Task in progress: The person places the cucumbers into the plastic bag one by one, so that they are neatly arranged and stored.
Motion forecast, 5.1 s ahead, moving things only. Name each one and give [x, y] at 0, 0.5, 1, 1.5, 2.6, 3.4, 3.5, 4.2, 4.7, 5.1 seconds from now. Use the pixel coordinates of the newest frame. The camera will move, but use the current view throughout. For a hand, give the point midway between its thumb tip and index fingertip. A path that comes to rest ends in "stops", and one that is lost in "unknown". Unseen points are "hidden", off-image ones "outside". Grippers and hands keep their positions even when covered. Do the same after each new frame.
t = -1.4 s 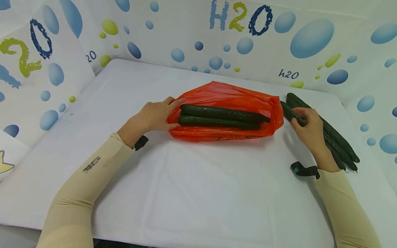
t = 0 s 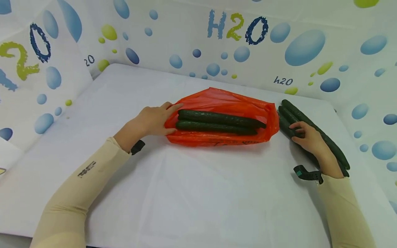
dark green cucumber with a narrow neck: [305, 143] [306, 144] [304, 141] [303, 127] [311, 96] [281, 83] [278, 80] [247, 85] [233, 84] [217, 106]
right hand: [287, 132] [288, 131] [289, 130] [298, 120] [314, 100] [285, 93] [282, 91] [251, 97] [241, 97] [226, 113]

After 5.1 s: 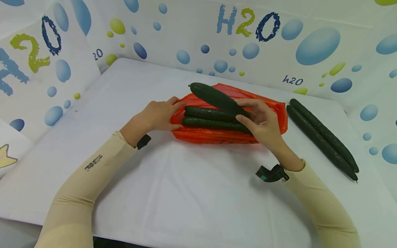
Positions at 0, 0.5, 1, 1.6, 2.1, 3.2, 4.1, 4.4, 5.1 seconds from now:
dark green cucumber with a narrow neck: [225, 103] [218, 119] [221, 128] [222, 134] stops
right hand: [234, 111] [223, 121] [217, 130] [217, 135] [222, 136] [242, 124] [287, 106] [292, 109] [299, 123]

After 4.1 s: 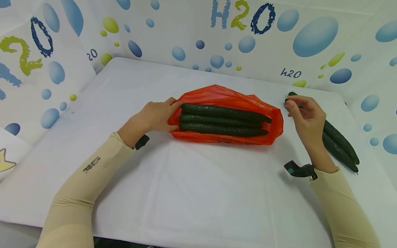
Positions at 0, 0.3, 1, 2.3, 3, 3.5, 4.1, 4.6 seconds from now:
straight dark green cucumber: [324, 138] [324, 138] [320, 134] [312, 123] [314, 104] [319, 93] [301, 86] [269, 82]
right hand: [284, 100] [290, 102] [298, 116] [301, 113] [309, 97] [316, 93] [302, 95] [274, 95]

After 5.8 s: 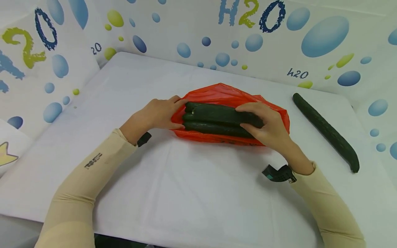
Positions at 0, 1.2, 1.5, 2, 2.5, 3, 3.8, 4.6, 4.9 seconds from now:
straight dark green cucumber: [227, 116] [228, 122] stops
right hand: [235, 118] [226, 122] [228, 123] [236, 124] [250, 117] [282, 105] [306, 107] [313, 120] [316, 121]

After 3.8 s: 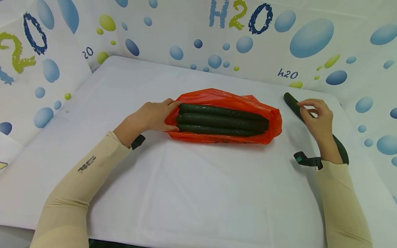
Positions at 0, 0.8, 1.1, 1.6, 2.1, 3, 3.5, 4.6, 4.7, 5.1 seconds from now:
long dark green cucumber with a curved tip: [319, 128] [319, 128] [319, 126] [318, 123] [315, 115] [302, 97] [283, 97] [212, 130] [208, 129] [208, 126]
right hand: [296, 105] [304, 118] [306, 118] [305, 117] [303, 109] [298, 97] [287, 102] [217, 133] [213, 133] [207, 128]

